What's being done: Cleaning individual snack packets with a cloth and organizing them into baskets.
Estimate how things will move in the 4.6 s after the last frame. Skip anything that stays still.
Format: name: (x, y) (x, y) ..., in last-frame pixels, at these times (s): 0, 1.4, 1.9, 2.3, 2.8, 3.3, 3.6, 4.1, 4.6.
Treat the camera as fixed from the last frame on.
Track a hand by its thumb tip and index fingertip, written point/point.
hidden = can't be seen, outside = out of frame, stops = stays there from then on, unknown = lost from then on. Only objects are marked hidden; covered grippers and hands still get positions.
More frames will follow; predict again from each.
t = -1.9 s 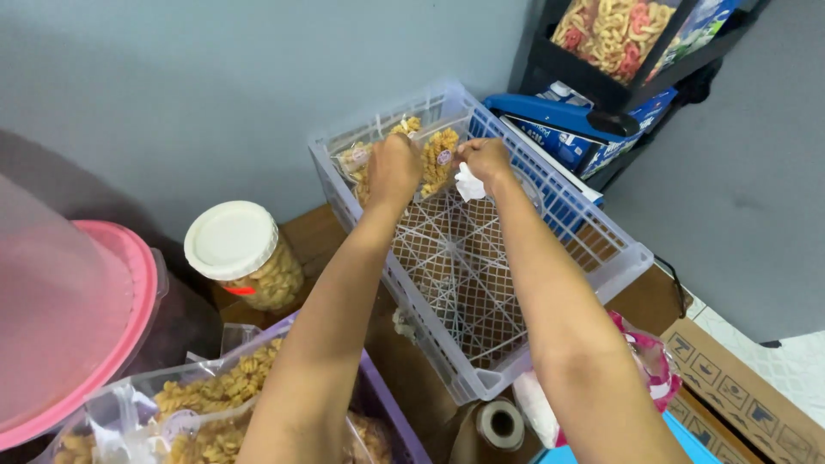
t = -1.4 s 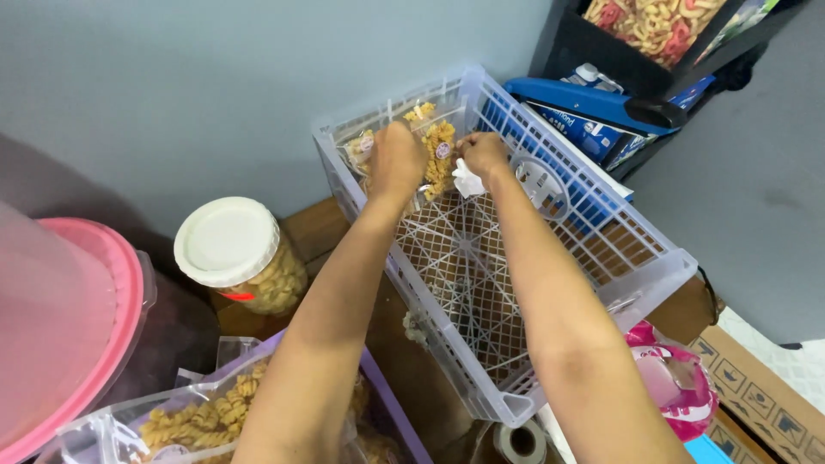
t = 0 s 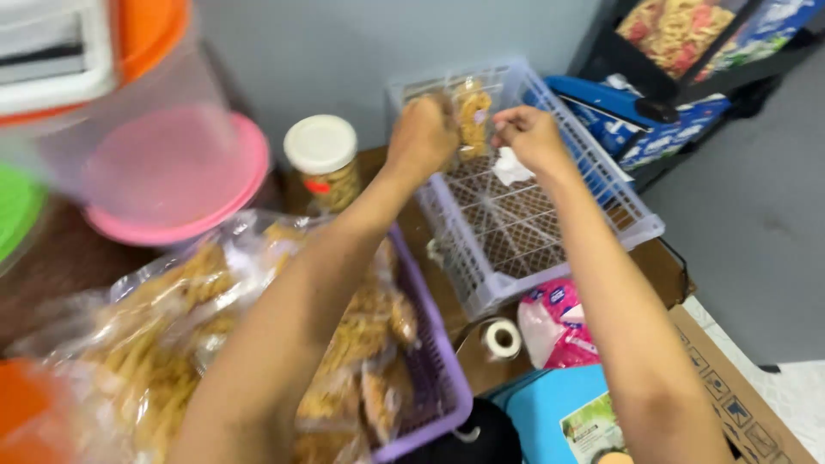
white wiping tissue: (512, 165) (200, 434) (175, 451) outside outside outside outside outside outside
clear packet of spiral snacks: hidden (143, 434) (134, 415) outside outside outside outside outside outside
left hand: (453, 119)/(451, 115) outside/(82, 462) (147, 449)/(151, 449) outside outside outside outside outside outside
right hand: (501, 127)/(493, 120) (218, 456)/(206, 399) outside/(153, 449) outside outside outside outside outside outside

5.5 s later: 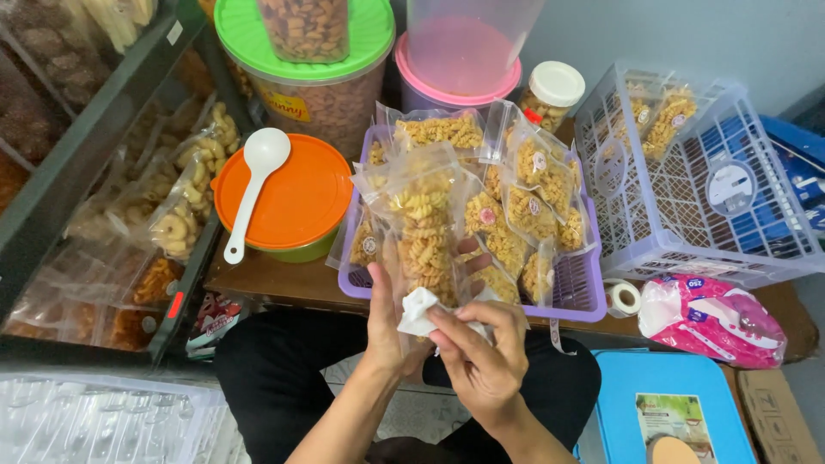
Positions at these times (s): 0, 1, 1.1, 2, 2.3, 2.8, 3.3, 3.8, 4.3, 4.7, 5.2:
white wiping tissue: (423, 312) (481, 231) (469, 233) (472, 300) (573, 379) (561, 390) (584, 403) (611, 408) (618, 410) (617, 406) (630, 399)
clear packet of spiral snacks: (423, 235) (458, 271) (459, 276) (438, 256) (428, 248) (534, 283) (609, 331) (622, 348) (605, 355) stops
strip of round label stickers: (557, 336) (557, 336) (557, 336) (557, 336) (557, 336) (561, 337) (589, 349) (619, 362) (653, 377) (653, 376) (670, 373)
left hand: (369, 264)/(457, 239) (430, 285)/(466, 252) (432, 286)/(466, 246) (398, 271)/(436, 241) (389, 273)/(424, 237) (501, 303)/(528, 274) (578, 327)/(603, 321) (622, 327)/(621, 342) (590, 323)/(569, 333) (581, 317)/(564, 332) (585, 315)/(597, 344)
right hand: (439, 333)/(437, 308) (498, 256)/(501, 234) (496, 251)/(488, 230) (482, 314)/(481, 303) (610, 354)/(590, 349) (553, 348)/(573, 346) (590, 349)/(598, 326) (620, 356)/(627, 342) (623, 365)/(627, 350) (621, 365)/(630, 354) (632, 366)/(642, 343)

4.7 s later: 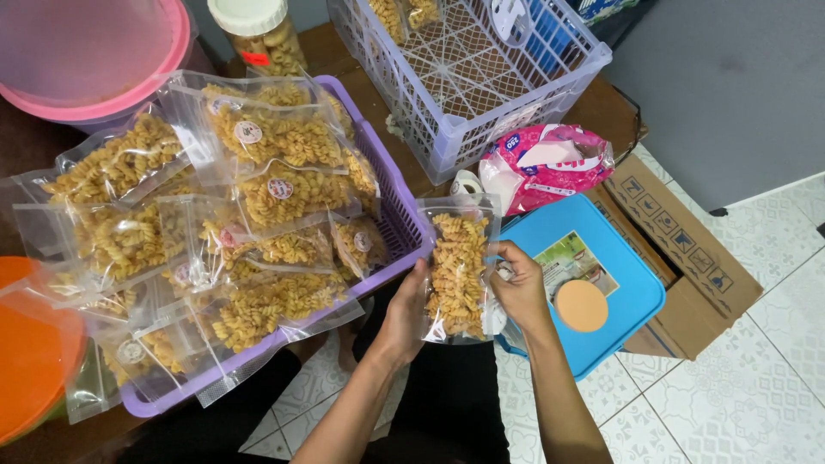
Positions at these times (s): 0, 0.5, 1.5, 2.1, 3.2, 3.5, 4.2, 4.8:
white wiping tissue: (495, 309) (494, 305) (490, 308) (488, 305) (485, 307) (484, 313) (487, 318) (463, 288)
clear packet of spiral snacks: (458, 269) (454, 270) (451, 268) (450, 268) (445, 263) (444, 265) (441, 266) (436, 258)
left hand: (413, 258)/(426, 264) (414, 254)/(452, 263) (411, 252)/(445, 260) (412, 253)/(453, 260) (414, 258)/(443, 265) (416, 259)/(443, 265) (411, 255)/(438, 254) (439, 260)/(447, 237)
right hand: (484, 267)/(483, 254) (484, 270)/(478, 247) (469, 276)/(475, 269) (488, 260)/(478, 261) (462, 263)/(447, 268) (458, 264)/(447, 260) (458, 271)/(445, 255) (454, 260)/(449, 249)

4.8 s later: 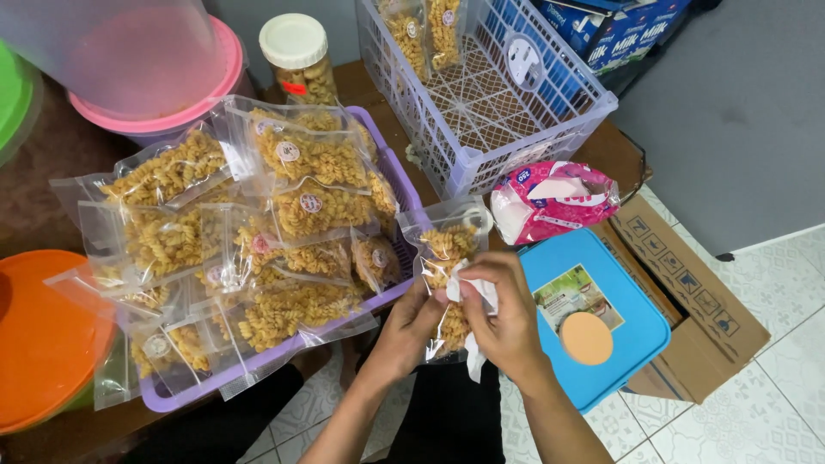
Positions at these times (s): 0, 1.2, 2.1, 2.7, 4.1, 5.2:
white wiping tissue: (474, 307) (532, 105) (472, 91) (455, 93) (417, 147) (336, 261)
clear packet of spiral snacks: (450, 277) (492, 19) (440, 47) (427, 46) (412, 33) (412, 33)
left hand: (454, 278)/(460, 259) (464, 29)/(462, 32) (415, 19)/(416, 21) (393, 22)/(394, 22) (325, 85)/(323, 66) (217, 359)/(235, 368)
right hand: (467, 280)/(463, 269) (530, 17)/(526, 24) (466, 52)/(459, 56) (448, 59)/(442, 58) (377, 80)/(365, 67) (358, 246)/(363, 229)

